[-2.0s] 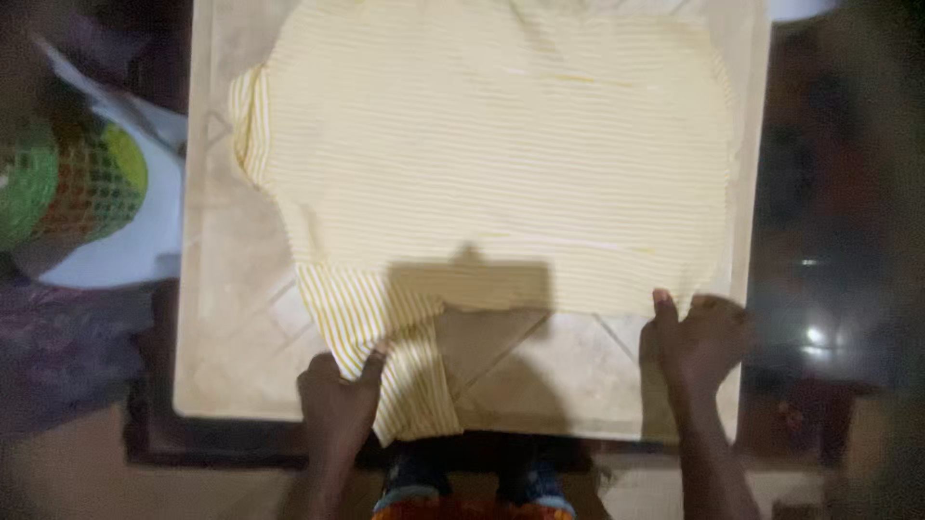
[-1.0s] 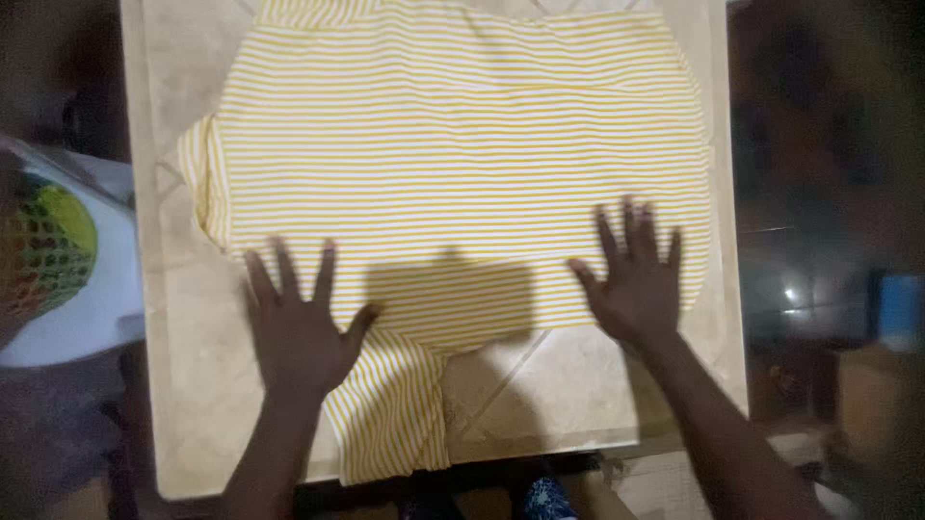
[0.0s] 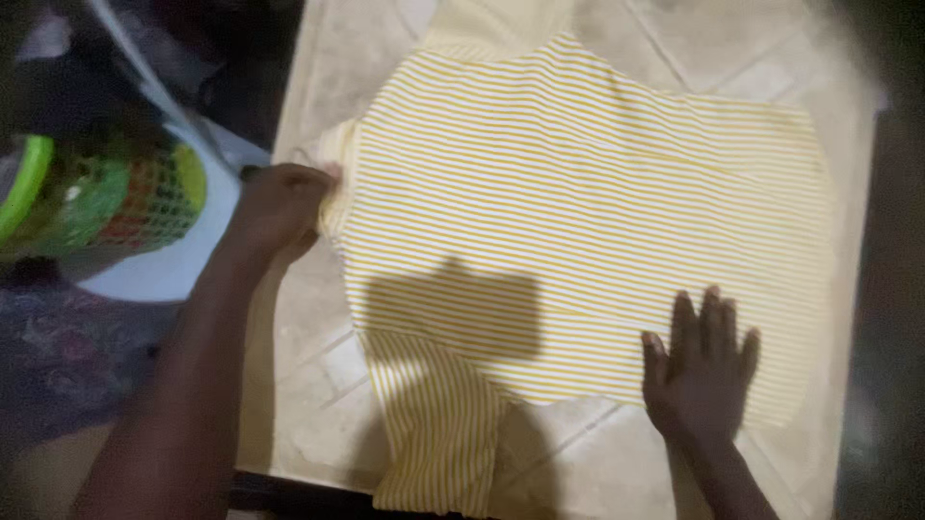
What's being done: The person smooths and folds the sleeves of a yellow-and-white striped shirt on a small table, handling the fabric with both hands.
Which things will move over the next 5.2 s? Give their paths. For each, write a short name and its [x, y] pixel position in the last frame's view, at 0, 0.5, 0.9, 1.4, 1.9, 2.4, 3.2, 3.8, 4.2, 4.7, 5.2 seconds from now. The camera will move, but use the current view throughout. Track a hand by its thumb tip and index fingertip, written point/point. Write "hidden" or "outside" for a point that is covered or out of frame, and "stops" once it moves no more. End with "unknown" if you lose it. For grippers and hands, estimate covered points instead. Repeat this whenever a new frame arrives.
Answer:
yellow-and-white striped shirt: [556, 238] [569, 241] [575, 237] [579, 242] [569, 246] [571, 222] stops
left hand: [322, 171]/[318, 185] [341, 199]/[331, 134] [320, 172]/[302, 138] [334, 213]/[335, 232] [311, 213]/[283, 223] [563, 333]/[537, 221] [538, 148]/[516, 90] [547, 153]/[530, 95] [543, 152]/[522, 93] [537, 144]/[518, 88] [534, 156]/[522, 115]
right hand: [648, 337]/[684, 295] [647, 333]/[682, 294] [648, 329]/[682, 302] [646, 325]/[684, 298] [639, 336]/[675, 298] [645, 314]/[691, 258] [813, 181]/[884, 147] [802, 141]/[876, 92] [683, 221]/[725, 150] [555, 297]/[603, 230] [805, 356]/[888, 336]

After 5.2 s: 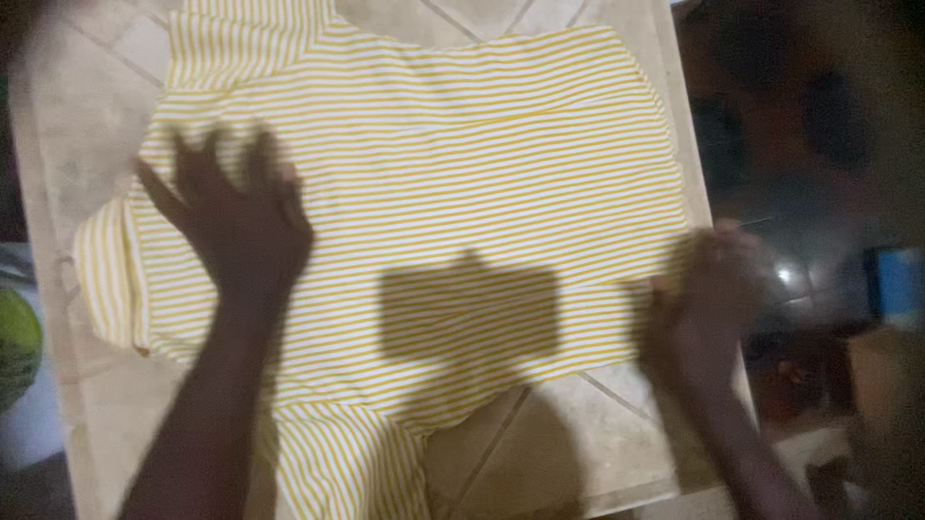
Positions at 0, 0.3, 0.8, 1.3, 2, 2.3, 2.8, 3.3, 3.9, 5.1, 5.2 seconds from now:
yellow-and-white striped shirt: [397, 224] [397, 224] [397, 224] [397, 224] [411, 241] [401, 236] [390, 203] [386, 196] [374, 221] [390, 215] [384, 212]
left hand: [295, 169]/[260, 127] [429, 341]/[405, 272] [288, 347]/[230, 281] [283, 361]/[230, 300] [327, 508]/[331, 499] [309, 511]/outside [236, 274]/[246, 286] [298, 483]/[246, 493] [263, 451]/[262, 454] [179, 323]/[128, 293] [133, 336]/[62, 318]
right hand: [645, 279]/[705, 235] [444, 341]/[462, 267] [584, 297]/[622, 231] [583, 309]/[623, 246] [654, 329]/[690, 321] [675, 338]/[714, 295] [650, 213]/[646, 207] [613, 289]/[629, 263] [315, 487]/[329, 463] [509, 320]/[545, 250] [549, 309]/[584, 253]

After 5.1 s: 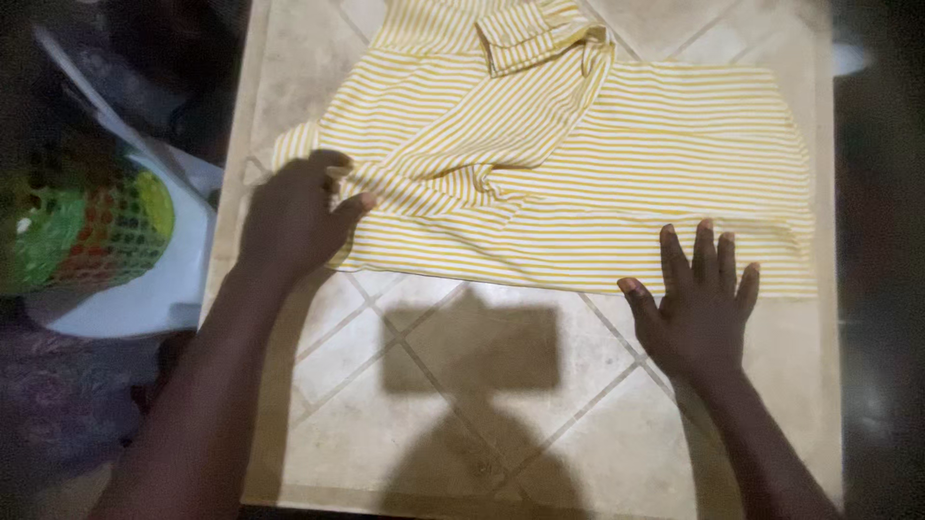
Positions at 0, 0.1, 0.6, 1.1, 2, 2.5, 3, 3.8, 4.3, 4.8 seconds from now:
yellow-and-white striped shirt: [535, 173] [534, 167] [531, 173] [535, 173] [525, 186] [569, 175] [576, 167] [573, 165] [576, 153] [555, 167]
left hand: [374, 204]/[343, 172] [350, 198]/[314, 169] [331, 249]/[328, 256] [328, 264]/[310, 264] [320, 275]/[295, 310] [577, 276]/[578, 260] [591, 221]/[593, 208] [622, 253]/[613, 184] [597, 231]/[598, 190] [576, 236]/[572, 221]
right hand: [627, 281]/[674, 228] [663, 283]/[707, 242] [765, 270]/[808, 273] [780, 295]/[803, 298] [767, 313]/[790, 332] [704, 258]/[708, 240] [788, 227]/[798, 217] [630, 205]/[661, 144] [816, 203]/[891, 159] [702, 267]/[766, 220]

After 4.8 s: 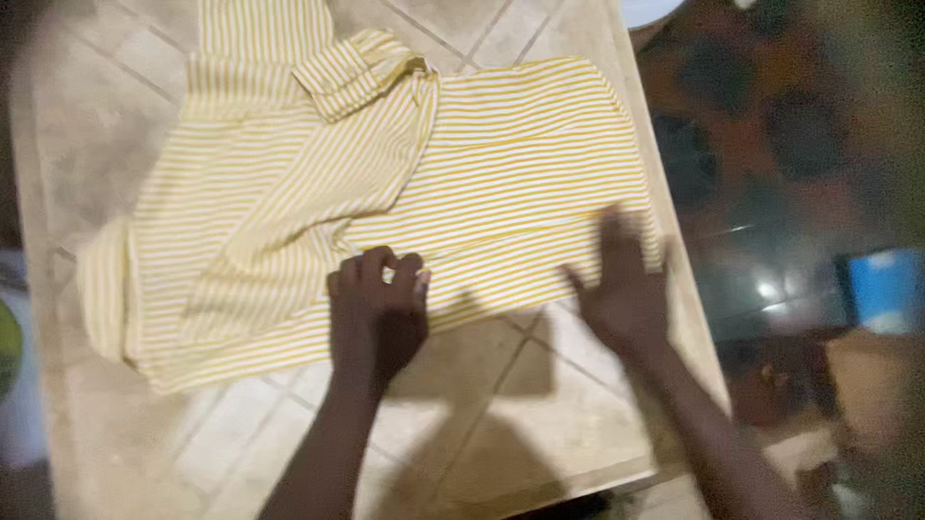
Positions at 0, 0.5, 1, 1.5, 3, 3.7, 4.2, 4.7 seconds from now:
yellow-and-white striped shirt: [383, 209] [388, 213] [374, 215] [377, 209] [378, 211] [401, 211] [415, 208] [375, 229]
left hand: [424, 276]/[416, 261] [297, 378]/[285, 312] [154, 376]/[118, 391] [166, 373]/[144, 379] [160, 358]/[161, 377] [151, 373]/[183, 374] [216, 403]/[233, 403] [214, 393]/[168, 364]
right hand: [560, 266]/[605, 205] [574, 259]/[620, 204] [575, 259]/[618, 209] [572, 256]/[618, 205] [571, 272]/[616, 216] [302, 205]/[288, 204] [362, 188]/[322, 200] [240, 434]/[176, 392]

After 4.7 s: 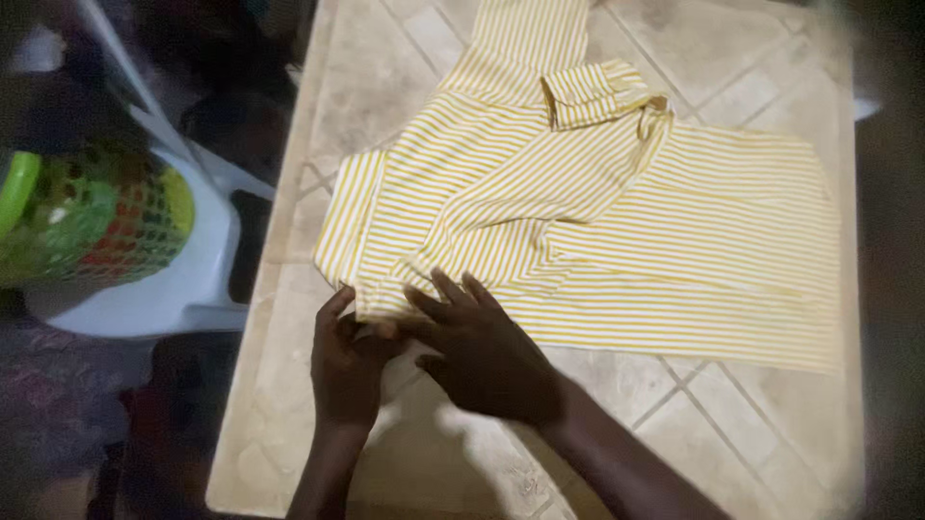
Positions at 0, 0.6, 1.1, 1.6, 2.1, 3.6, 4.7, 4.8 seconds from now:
yellow-and-white striped shirt: [578, 231] [563, 231] [552, 229] [567, 216] [563, 220] [575, 213] stops
left hand: [392, 328]/[358, 290] [346, 307]/[351, 312] [328, 306]/[315, 304] [385, 270]/[363, 262] [445, 211]/[436, 213] [539, 350]/[555, 294] [554, 335]/[553, 284] [557, 335]/[555, 284]
right hand: [417, 370]/[391, 315] [573, 333]/[576, 300] [637, 331]/[635, 305] [765, 313]/[759, 289] [791, 292]/[796, 277] [546, 367]/[566, 307] [670, 309]/[706, 275] [594, 362]/[626, 301]

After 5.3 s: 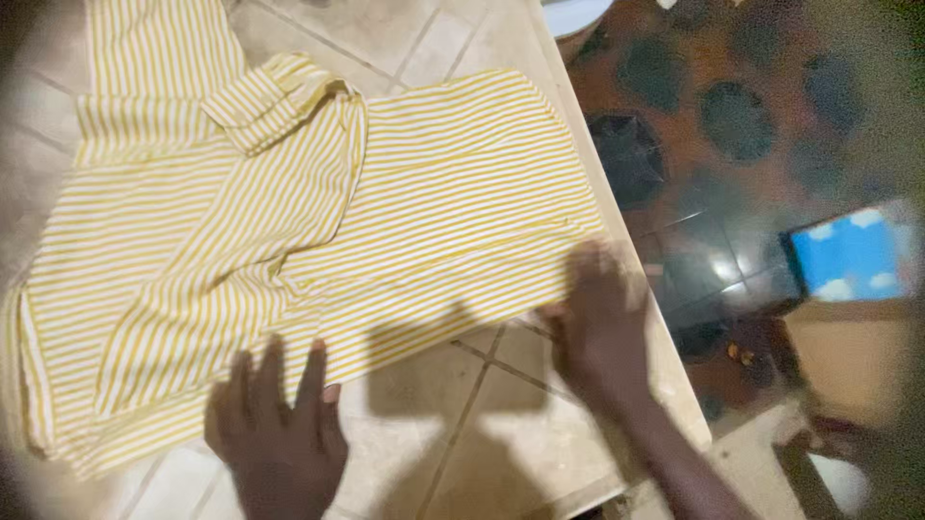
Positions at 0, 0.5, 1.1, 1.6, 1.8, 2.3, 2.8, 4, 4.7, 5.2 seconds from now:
left hand: [335, 384]/[318, 336] [424, 328]/[386, 266] [425, 329]/[383, 268] [420, 329]/[392, 274] [413, 331]/[386, 273] [416, 329]/[387, 269] [416, 326]/[388, 267] [408, 318]/[381, 265] [400, 322]/[380, 271] [409, 317]/[382, 266]
right hand: [542, 308]/[582, 248] [526, 267]/[565, 202] [447, 339]/[474, 248] [476, 270]/[516, 213] [399, 305]/[424, 222] [526, 245]/[586, 193] [533, 251]/[576, 186] [414, 360]/[422, 282] [392, 311]/[400, 245] [475, 278]/[496, 218]

